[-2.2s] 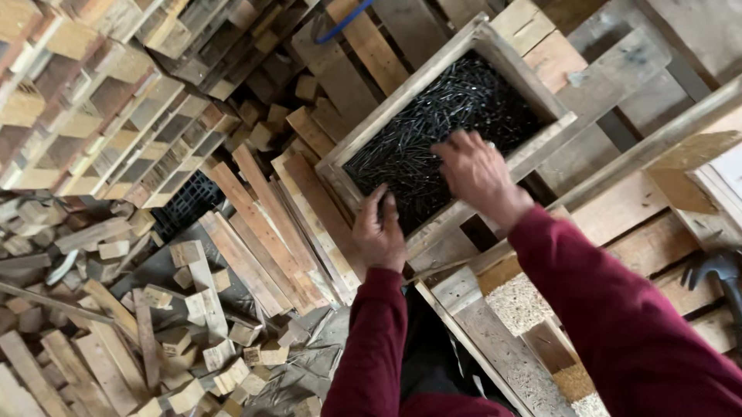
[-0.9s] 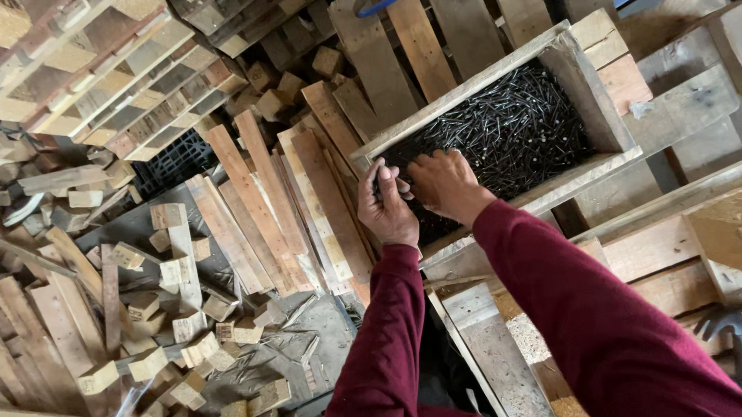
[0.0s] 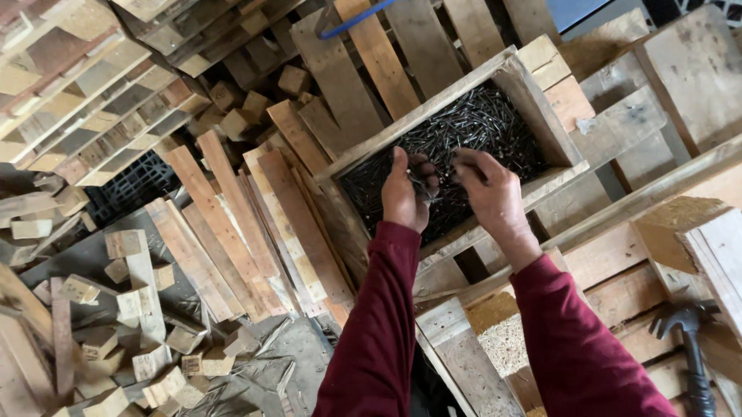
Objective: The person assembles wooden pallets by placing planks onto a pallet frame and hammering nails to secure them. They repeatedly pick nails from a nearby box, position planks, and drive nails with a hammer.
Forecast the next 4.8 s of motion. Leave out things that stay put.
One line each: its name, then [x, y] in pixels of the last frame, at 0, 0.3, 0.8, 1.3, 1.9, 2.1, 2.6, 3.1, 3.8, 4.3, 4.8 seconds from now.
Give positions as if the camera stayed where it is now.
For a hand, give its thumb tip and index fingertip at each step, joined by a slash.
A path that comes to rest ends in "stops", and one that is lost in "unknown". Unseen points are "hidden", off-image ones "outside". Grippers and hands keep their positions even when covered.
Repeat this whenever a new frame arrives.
black-handled claw hammer: [693, 353] [693, 353] [693, 353] [693, 353] [693, 353] [693, 353] [693, 353] [665, 381] outside outside outside
handful of dark nails: [419, 183] [400, 193] [425, 188] [466, 283] outside outside outside outside outside outside outside
left hand: [393, 148]/[421, 159] [367, 162]/[406, 175] [405, 151]/[429, 175] [475, 258]/[467, 283] [592, 378]/[626, 408] outside outside outside outside outside outside
right hand: [457, 170]/[455, 154] [446, 185]/[446, 174] [449, 178]/[442, 169] [480, 263]/[476, 257] outside outside outside outside/[647, 404] outside outside outside

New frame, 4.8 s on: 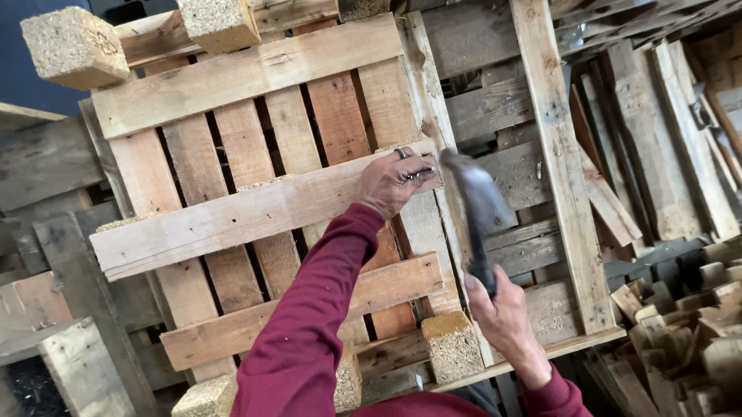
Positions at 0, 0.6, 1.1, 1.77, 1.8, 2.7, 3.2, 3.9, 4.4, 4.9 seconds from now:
black-handled claw hammer: [475, 226] [542, 203] [601, 175] [487, 208] [481, 208] [479, 194] [586, 186] [536, 128] [471, 203] [296, 238]
handful of dark nails: [415, 173] [371, 142] [370, 137] [368, 136] [367, 136] [399, 146] [345, 135] [338, 129] [331, 122] [110, 256]
left hand: [433, 176]/[431, 168] [379, 131]/[383, 127] [379, 131]/[372, 111] [386, 131]/[385, 130] [388, 131]/[385, 131] [415, 149]/[411, 145] [351, 124]/[353, 113] [345, 112]/[343, 112] [334, 100]/[336, 104] [118, 240]/[125, 239]
right hand: [470, 280]/[471, 286] [521, 265]/[505, 271] [565, 236]/[550, 242] [470, 256]/[473, 256] [466, 253]/[470, 253] [470, 255]/[468, 256] [568, 232]/[511, 231] [548, 211]/[518, 199] [478, 251]/[474, 258] [316, 297]/[323, 288]

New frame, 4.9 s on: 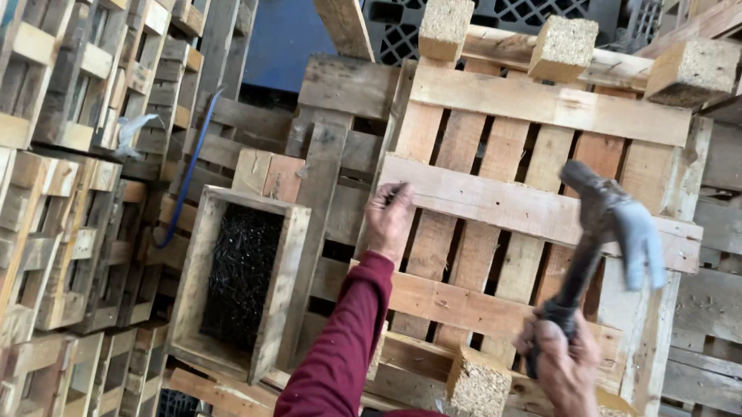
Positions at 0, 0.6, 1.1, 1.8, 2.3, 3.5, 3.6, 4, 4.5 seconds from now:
black-handled claw hammer: [583, 264] [485, 242] [490, 215] [451, 306] [451, 279] [503, 201] [461, 188] [460, 199] [448, 206]
handful of dark nails: [393, 193] [387, 174] [395, 174] [379, 155] [376, 159] [366, 162] [360, 156] stops
left hand: [409, 186]/[410, 187] [394, 164]/[392, 161] [406, 168]/[401, 163] [400, 140]/[391, 154] [397, 136]/[383, 153] [365, 148]/[361, 154] [359, 147]/[358, 151] [354, 145]/[356, 144] [361, 150]/[361, 154]
right hand: [544, 320]/[539, 316] [472, 279]/[471, 277] [456, 247]/[456, 244] [477, 350]/[488, 338] [499, 292]/[509, 273] [459, 221]/[462, 232] [469, 217]/[475, 236] [458, 224]/[458, 236] [457, 237]/[468, 251]

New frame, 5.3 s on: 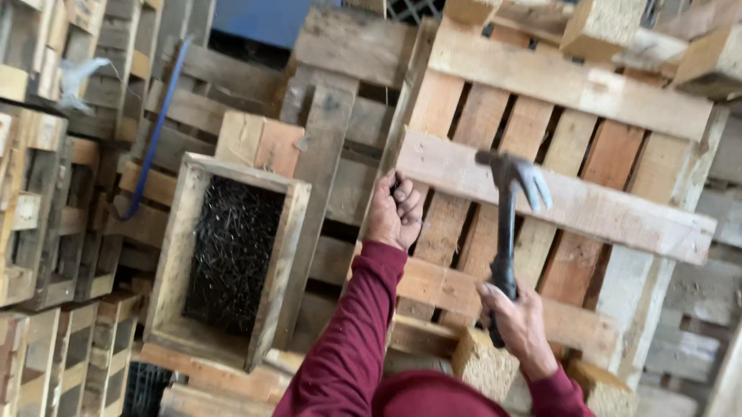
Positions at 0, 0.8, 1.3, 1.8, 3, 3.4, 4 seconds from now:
black-handled claw hammer: [506, 237] [494, 226] [474, 188] [499, 243] [494, 217] [522, 228] [504, 213]
handful of dark nails: [397, 188] [428, 252] [440, 250] [411, 184] [381, 118] [375, 118] [372, 113]
left hand: [393, 170]/[400, 179] [408, 227]/[424, 231] [457, 258]/[461, 256] [426, 182]/[424, 180] [381, 101]/[379, 112] [376, 105]/[376, 109] [373, 98]/[367, 104]
right hand: [486, 281]/[489, 279] [458, 278]/[466, 266] [468, 250]/[476, 240] [481, 287]/[490, 282] [502, 255]/[494, 268] [498, 253]/[491, 262] [511, 272]/[507, 279]

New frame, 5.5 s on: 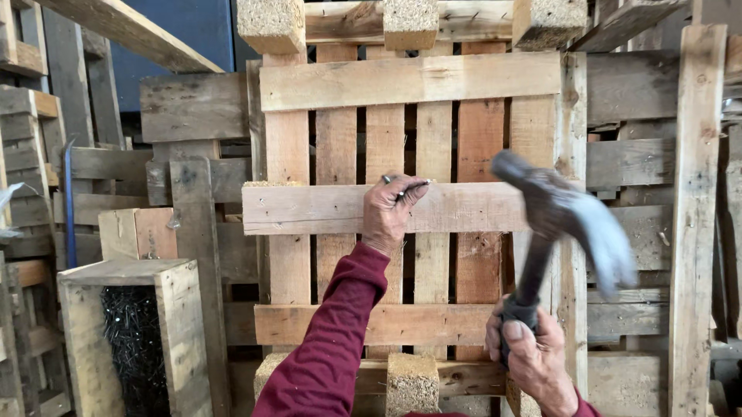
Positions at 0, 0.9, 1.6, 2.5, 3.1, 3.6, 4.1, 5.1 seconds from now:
black-handled claw hammer: [536, 261] [630, 258] [646, 305] [496, 276] [480, 268] [471, 260] [473, 247] [534, 224]
handful of dark nails: [406, 190] [373, 140] [337, 153] [386, 242] [386, 250] [381, 205] [389, 204] [324, 159]
left hand: [425, 189]/[424, 182] [377, 123]/[378, 133] [334, 138]/[346, 144] [383, 222]/[387, 225] [374, 226]/[385, 231] [392, 196]/[396, 195] [404, 202]/[402, 194] [323, 139]/[329, 141]
right hand: [517, 328]/[505, 317] [594, 288]/[572, 285] [571, 326]/[519, 297] [487, 312]/[483, 305] [481, 303]/[481, 315] [474, 303]/[477, 313] [493, 296]/[491, 302] [534, 296]/[517, 291]

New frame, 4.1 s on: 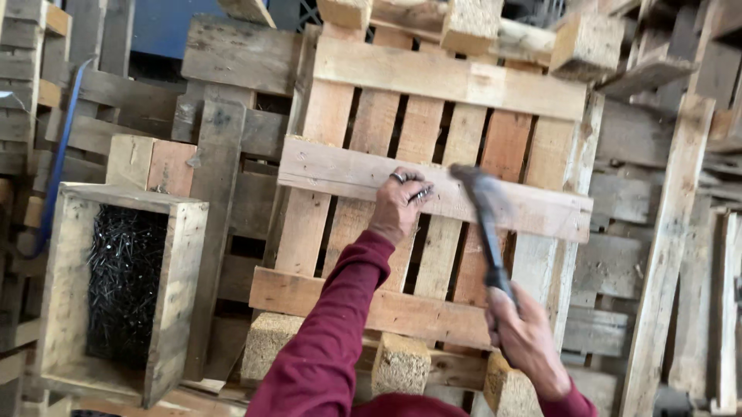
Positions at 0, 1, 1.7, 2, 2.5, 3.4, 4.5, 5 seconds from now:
black-handled claw hammer: [489, 243] [562, 223] [501, 268] [507, 286] stops
handful of dark nails: [416, 192] [368, 136] hidden hidden hidden hidden hidden hidden
orange-tinted wooden plank: [388, 310] [388, 310] [392, 307] [391, 303] [389, 355] [370, 359] [377, 362] [374, 367]
left hand: [430, 193]/[431, 186] [374, 117]/[376, 121] [362, 266]/[356, 260] [333, 283]/[327, 280] [320, 376]/[311, 368] outside/[427, 357] outside/[478, 366] outside/[483, 365]
right hand: [500, 291]/[492, 299] [547, 289]/[526, 285] [529, 280]/[547, 263] [500, 315]/[518, 305] [548, 409]/[561, 414] [509, 416]/[526, 402] outside/[509, 405] outside/[508, 407]

